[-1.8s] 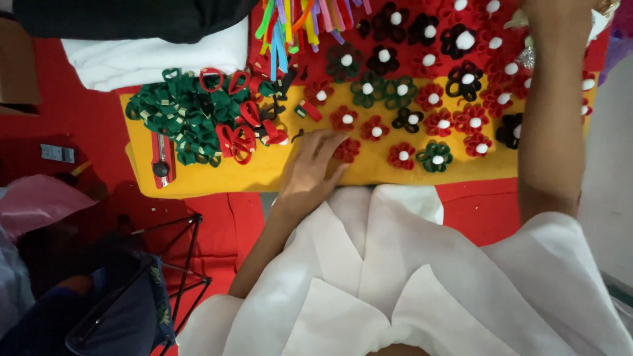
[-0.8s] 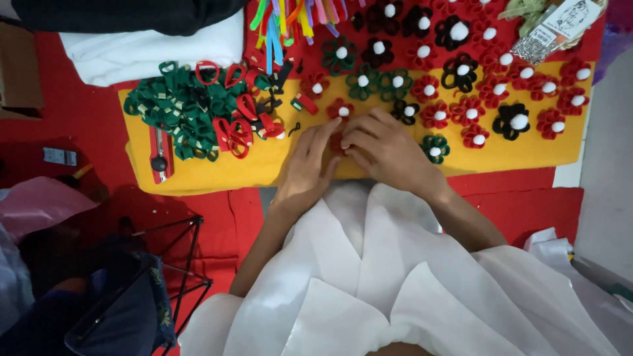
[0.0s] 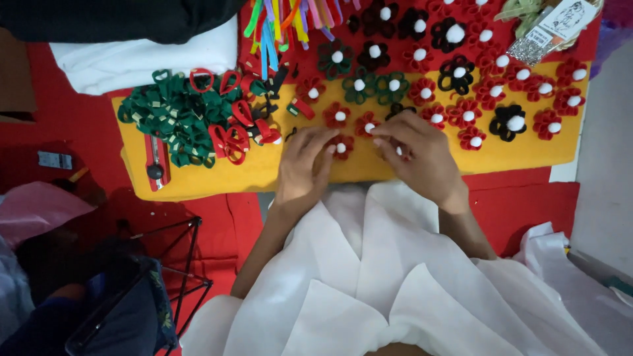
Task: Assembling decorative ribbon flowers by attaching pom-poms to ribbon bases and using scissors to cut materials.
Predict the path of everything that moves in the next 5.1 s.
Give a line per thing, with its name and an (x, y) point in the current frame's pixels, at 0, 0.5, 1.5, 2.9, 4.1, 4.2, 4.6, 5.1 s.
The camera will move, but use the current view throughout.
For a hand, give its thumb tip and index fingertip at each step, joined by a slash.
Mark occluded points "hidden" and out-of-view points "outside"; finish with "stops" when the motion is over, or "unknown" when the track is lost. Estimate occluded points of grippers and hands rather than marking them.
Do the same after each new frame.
left hand: (332, 146)/(338, 130) (301, 142)/(297, 132) (300, 120)/(296, 104) (229, 129)/(221, 127) (266, 106)/(275, 93) (290, 89)/(303, 77) (394, 35)/outside (391, 44)/outside
right hand: (378, 138)/(375, 130) (465, 120)/(470, 114) (381, 115)/(380, 113) (389, 41)/(394, 28) (389, 112)/(377, 102) (445, 95)/(436, 90) (567, 108)/(559, 105) (583, 122)/(580, 117)

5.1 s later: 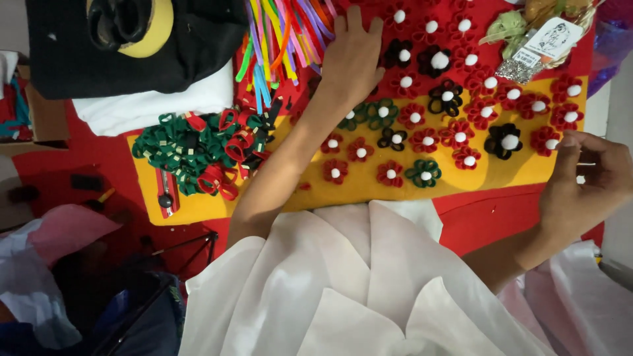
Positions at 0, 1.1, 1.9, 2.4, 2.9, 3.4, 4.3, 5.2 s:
left hand: (382, 67)/(376, 19) (365, 40)/(375, 9) (367, 70)/(368, 65) (357, 82)/(375, 63) (356, 85)/(378, 60) (373, 67)/(382, 36) (334, 36)/(357, 34) (303, 88)/(323, 75)
right hand: (574, 140)/(570, 135) (564, 131)/(557, 128) (555, 133)/(546, 129) (550, 132)/(543, 133) (549, 135)/(540, 132) (547, 130)/(540, 130) (543, 134)/(533, 128) (541, 132)/(532, 129)

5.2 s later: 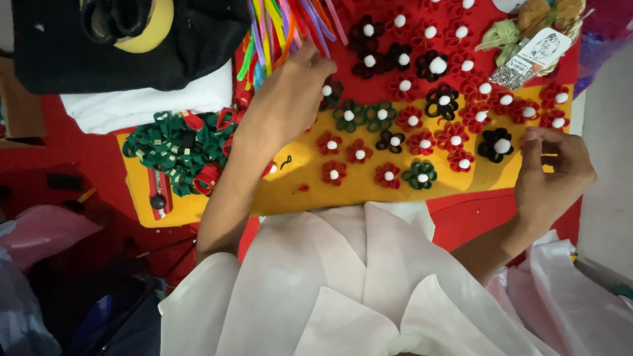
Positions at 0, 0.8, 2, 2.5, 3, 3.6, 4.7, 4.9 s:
dark green ribbon flower: (329, 94) (329, 94) (335, 94) (349, 79) (347, 79) (343, 82) (333, 72) (333, 72)
left hand: (306, 87)/(327, 74) (277, 88)/(290, 63) (324, 101)/(337, 86) (332, 84)/(351, 60) (325, 84)/(347, 55) (330, 78)/(340, 75) (305, 148)/(295, 116) (305, 124)/(296, 100)
right hand: (537, 134)/(529, 132) (535, 133)/(527, 130) (530, 136)/(521, 133) (525, 133)/(519, 133) (504, 125)/(498, 123) (367, 66)/(370, 62) (424, 138)/(425, 133) (467, 137)/(462, 134)

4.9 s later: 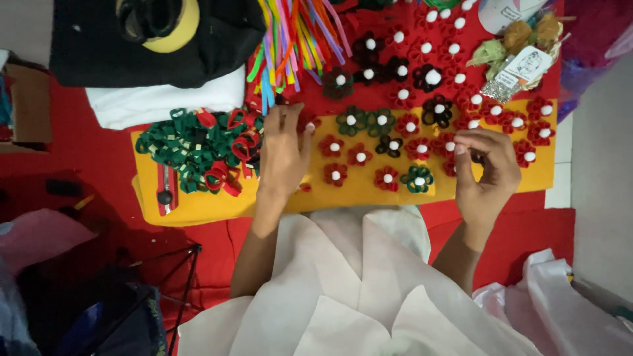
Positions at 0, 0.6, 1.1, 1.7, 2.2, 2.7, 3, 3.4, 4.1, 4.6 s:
red ribbon flower: (311, 124) (311, 126) (311, 110) (310, 109) (305, 105) stops
green ribbon flower: (351, 121) (351, 121) (351, 121) (351, 121) (351, 121) (351, 121) (351, 121) (346, 120) (335, 115) (340, 117)
left hand: (310, 128)/(303, 105) (317, 129)/(311, 107) (319, 115)/(316, 94) (316, 120)/(308, 92) (303, 176)/(296, 154) (297, 171)/(290, 152) (301, 174)/(295, 155) (299, 181)/(294, 159) stops
right hand: (460, 139)/(456, 136) (475, 143)/(473, 142) (481, 141)/(479, 142) (444, 136)/(445, 131) (420, 110)/(425, 98) (411, 105)/(419, 92) (382, 123)/(381, 108) (358, 134)/(336, 118) (344, 127)/(326, 118) (359, 118)/(363, 111)

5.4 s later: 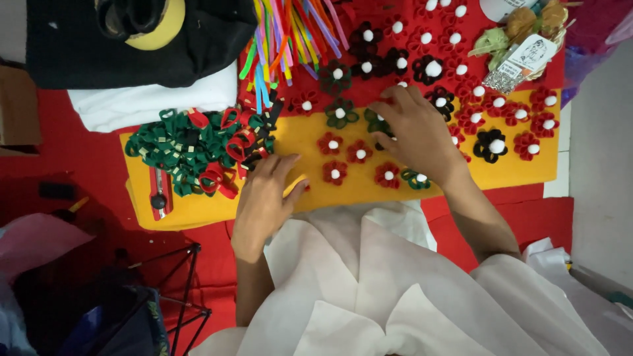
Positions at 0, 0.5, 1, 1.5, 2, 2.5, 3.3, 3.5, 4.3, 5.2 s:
green ribbon flower: (377, 118) (374, 119) (379, 119) (374, 121) (374, 121) (368, 114) (371, 98) (369, 98) (373, 95) (373, 95)
left hand: (303, 184)/(299, 159) (303, 182)/(299, 159) (302, 181)/(295, 158) (304, 184)/(298, 160) (303, 182)/(297, 159) (301, 180)/(295, 156) (301, 180)/(293, 158) (300, 181)/(294, 158) (307, 173)/(308, 162) (335, 146)/(329, 136)
right hand: (376, 136)/(375, 110) (374, 136)/(373, 110) (399, 113)/(398, 102) (386, 126)/(382, 120) (387, 121)/(380, 118) (374, 109)/(374, 112) (373, 95)/(371, 90) (368, 94)/(369, 95) (427, 86)/(422, 85) (415, 75)/(412, 75)

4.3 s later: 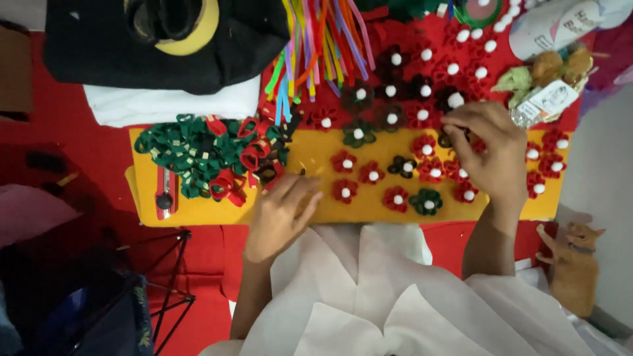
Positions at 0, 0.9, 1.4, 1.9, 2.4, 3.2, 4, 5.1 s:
left hand: (318, 193)/(320, 182) (348, 167)/(343, 157) (346, 163)/(341, 143) (344, 164)/(339, 144) (343, 162)/(339, 142) (349, 162)/(341, 134) (351, 169)/(340, 133) (358, 177)/(344, 139)
right hand: (449, 123)/(444, 121) (438, 109)/(435, 108) (442, 94)/(438, 93) (447, 78)/(442, 77) (438, 73)/(435, 71) (420, 93)/(418, 91) (425, 90)/(423, 89) (425, 108)/(423, 108)

